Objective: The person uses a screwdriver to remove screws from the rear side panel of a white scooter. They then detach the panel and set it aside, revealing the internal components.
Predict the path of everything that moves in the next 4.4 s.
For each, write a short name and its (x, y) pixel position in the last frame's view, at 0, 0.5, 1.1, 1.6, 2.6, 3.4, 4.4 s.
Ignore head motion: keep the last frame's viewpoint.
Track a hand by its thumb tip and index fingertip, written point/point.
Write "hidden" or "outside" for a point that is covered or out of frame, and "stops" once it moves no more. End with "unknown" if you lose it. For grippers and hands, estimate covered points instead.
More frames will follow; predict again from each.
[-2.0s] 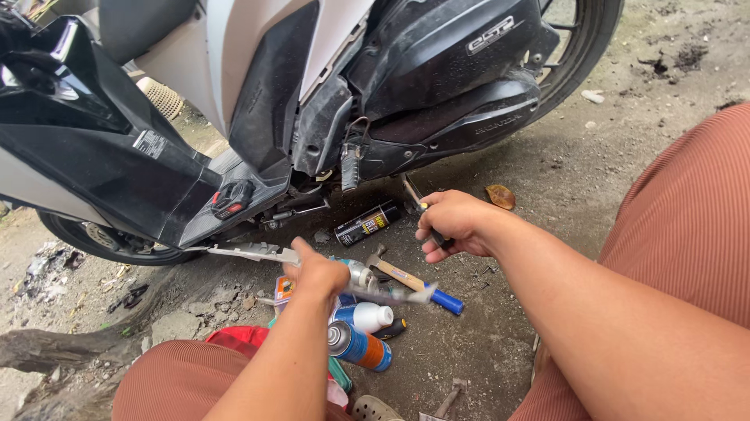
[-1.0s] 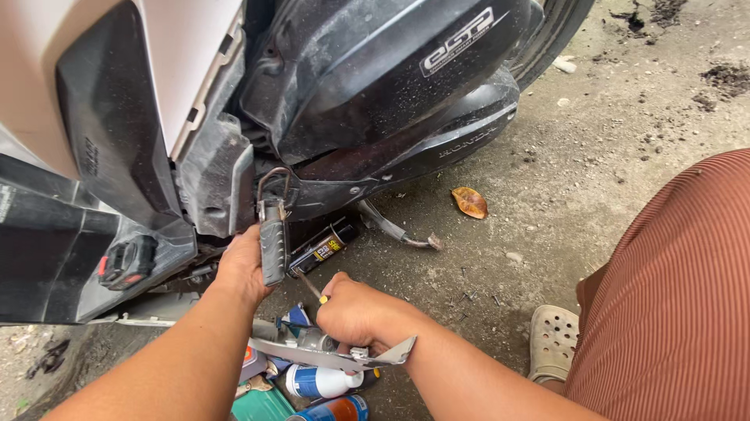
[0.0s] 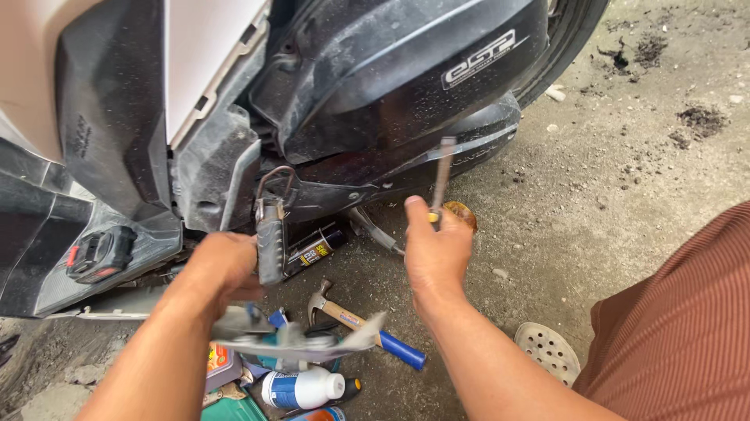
white plastic side panel: (252, 333) (284, 372) stops
slim black and yellow screwdriver: (435, 214) (482, 120) (473, 110) (344, 291) (276, 227) (266, 240) (267, 234)
left hand: (271, 236)/(275, 249) (274, 148)/(149, 127) (249, 182)/(180, 149) (236, 177)/(174, 155) (245, 188)/(168, 161) (245, 191)/(180, 165) (245, 189)/(182, 163)
right hand: (410, 193)/(410, 214) (436, 54)/(423, 100) (401, 52)/(443, 118) (329, 250)/(332, 264) (261, 249)/(274, 264) (263, 223)/(259, 249) (265, 215)/(263, 244)

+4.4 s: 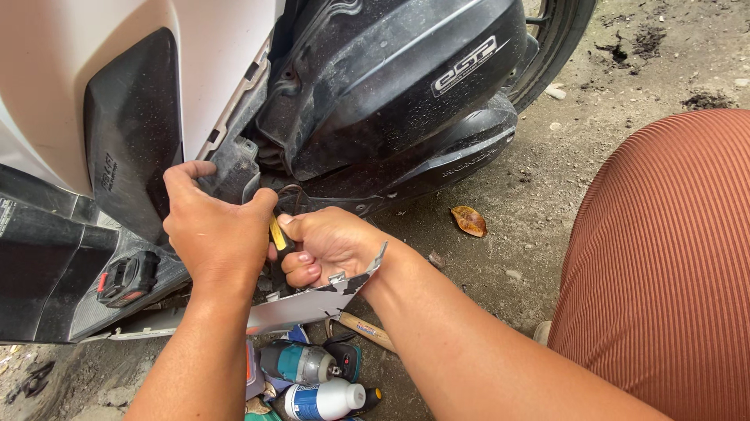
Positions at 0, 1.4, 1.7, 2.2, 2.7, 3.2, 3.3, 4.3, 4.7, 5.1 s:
slim black and yellow screwdriver: (278, 232) (274, 210) (274, 205) (269, 219) (270, 208) (270, 215) (270, 214) (274, 212) (275, 210) (271, 206)
left hand: (257, 192)/(205, 173) (263, 173)/(174, 159) (255, 167)/(160, 148) (253, 173)/(162, 153) (256, 173)/(164, 149) (255, 172)/(166, 151) (256, 173)/(165, 152) (258, 169)/(169, 148) stops
right hand: (276, 216)/(275, 240) (274, 231)/(291, 229) (274, 218)/(283, 232) (270, 204)/(265, 231) (266, 195)/(264, 222) (264, 196)/(269, 218) (266, 197)/(272, 220) (273, 196)/(276, 217) (275, 195)/(279, 218) (275, 192)/(272, 215)

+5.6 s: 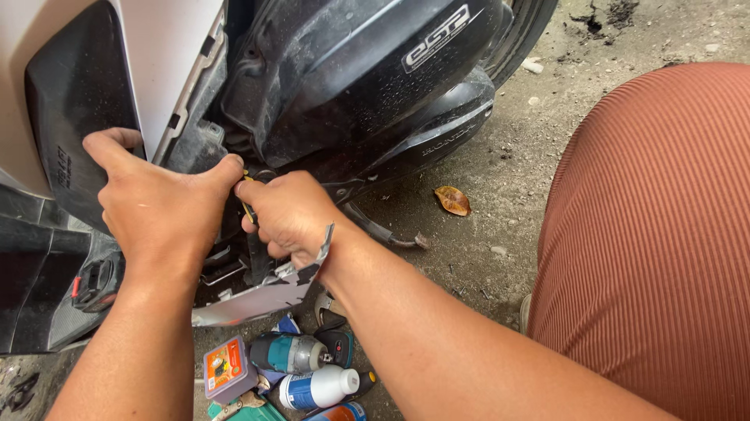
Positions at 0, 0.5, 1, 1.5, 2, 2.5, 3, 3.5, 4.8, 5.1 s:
slim black and yellow screwdriver: (247, 199) (244, 186) (239, 196) (250, 214) (243, 211) (249, 198) (246, 195) (246, 194) hidden hidden
left hand: (227, 159)/(124, 139) (228, 163)/(125, 145) (231, 160)/(127, 140) (229, 165)/(124, 144) (206, 149)/(93, 143) (230, 162)/(122, 129) (228, 163)/(133, 135) (232, 162)/(136, 133) (234, 161)/(132, 129) (238, 159)/(135, 127)
right hand: (236, 184)/(247, 218) (237, 187)/(236, 209) (233, 214)/(255, 212) (245, 188)/(227, 206) (246, 199)/(236, 223) (249, 197)/(242, 222) (249, 176)/(251, 197) (248, 186)/(246, 193) (246, 186)/(245, 204) (246, 184)/(246, 203)

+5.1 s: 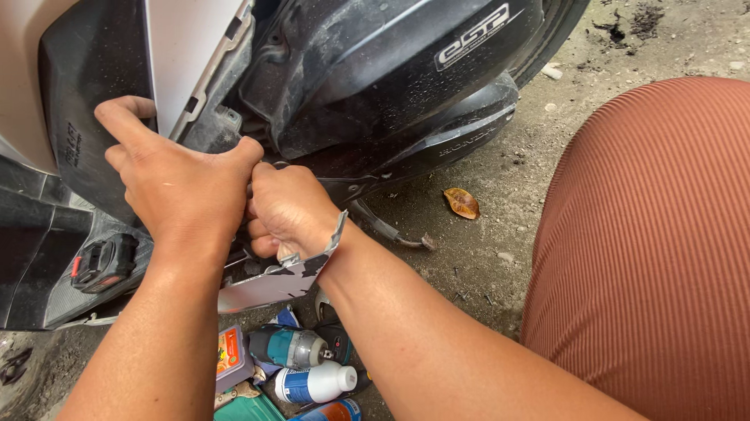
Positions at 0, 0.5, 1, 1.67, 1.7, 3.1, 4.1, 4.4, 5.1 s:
slim black and yellow screwdriver: hidden hidden (260, 181) hidden hidden hidden (385, 243) (381, 322) (380, 322)
left hand: (249, 144)/(143, 103) (248, 139)/(139, 98) (250, 145)/(138, 106) (242, 157)/(267, 174) (243, 160)/(265, 177) (258, 171)/(275, 188) (244, 330)/(260, 329) (317, 329)/(323, 328) (379, 408)/(387, 399)
right hand: (255, 170)/(254, 190) (255, 166)/(261, 190) (268, 159)/(251, 169) (251, 162)/(286, 159) (254, 156)/(288, 158) (244, 177)/(248, 211) (389, 268)/(391, 288) (392, 324)/(399, 345) (387, 330)/(391, 349)

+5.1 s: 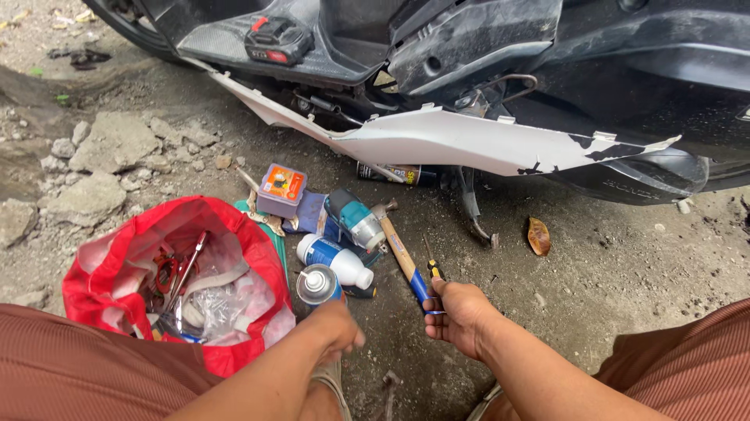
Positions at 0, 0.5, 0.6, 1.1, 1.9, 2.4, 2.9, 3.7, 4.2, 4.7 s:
slim black and yellow screwdriver: (434, 269) (407, 200) (420, 199) (486, 255) (720, 334) (728, 353) (572, 333) (527, 316) (591, 354) (591, 354)
thick black and yellow screwdriver handle: hidden hidden hidden (433, 258) (629, 331) (645, 357) (530, 344) (506, 334) (565, 346) (565, 346)
silver screwdriver shaft: hidden (266, 201) (266, 201) (364, 207) (642, 226) (676, 265) outside (507, 295) (554, 251) (530, 176)
left hand: (359, 333)/(367, 332) (335, 277)/(337, 277) (333, 277)/(336, 278) (456, 270)/(461, 281) (589, 225)/(583, 230) (674, 212)/(680, 236) outside (516, 267)/(512, 250) (555, 223)/(543, 211) (589, 120)/(553, 129)
right hand: (434, 279)/(427, 295) (409, 227)/(401, 241) (420, 224)/(414, 237) (490, 272)/(479, 281) (576, 314)/(580, 303) (584, 341)/(606, 339) (504, 336)/(512, 344) (497, 317)/(502, 320) (571, 272)/(548, 282) (548, 188)/(537, 194)

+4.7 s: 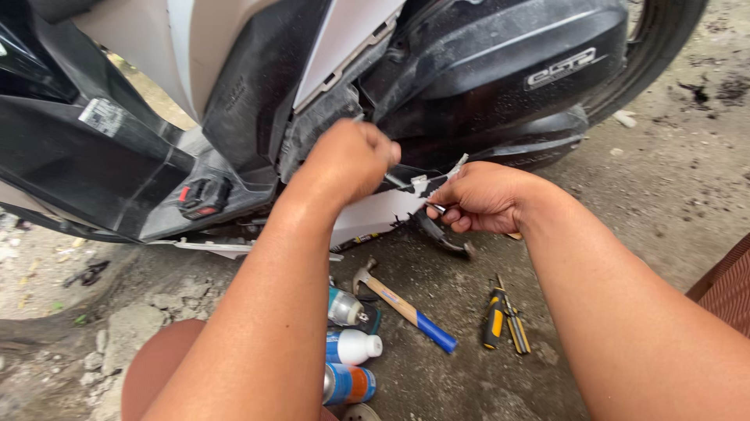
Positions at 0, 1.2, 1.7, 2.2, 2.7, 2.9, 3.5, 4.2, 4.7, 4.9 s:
silver screwdriver shaft: (416, 194) (364, 157) (353, 171) (355, 168) (354, 169) (356, 169) (356, 167) hidden hidden hidden
left hand: (403, 150)/(390, 165) (351, 123)/(312, 94) (358, 123)/(318, 91) (354, 125)/(315, 96) (353, 125)/(315, 95) (353, 124)/(316, 94) (351, 125)/(314, 95) (352, 120)/(315, 91) (361, 117)/(325, 107) (343, 141)/(338, 169)
right hand: (430, 197)/(425, 206) (365, 160)/(358, 171) (347, 156)/(341, 165) (346, 154)/(344, 166) (350, 157)/(349, 163) (351, 157)/(350, 163) (351, 157)/(349, 161) (345, 148)/(348, 161) (348, 158)/(348, 154) (343, 153)/(340, 156)

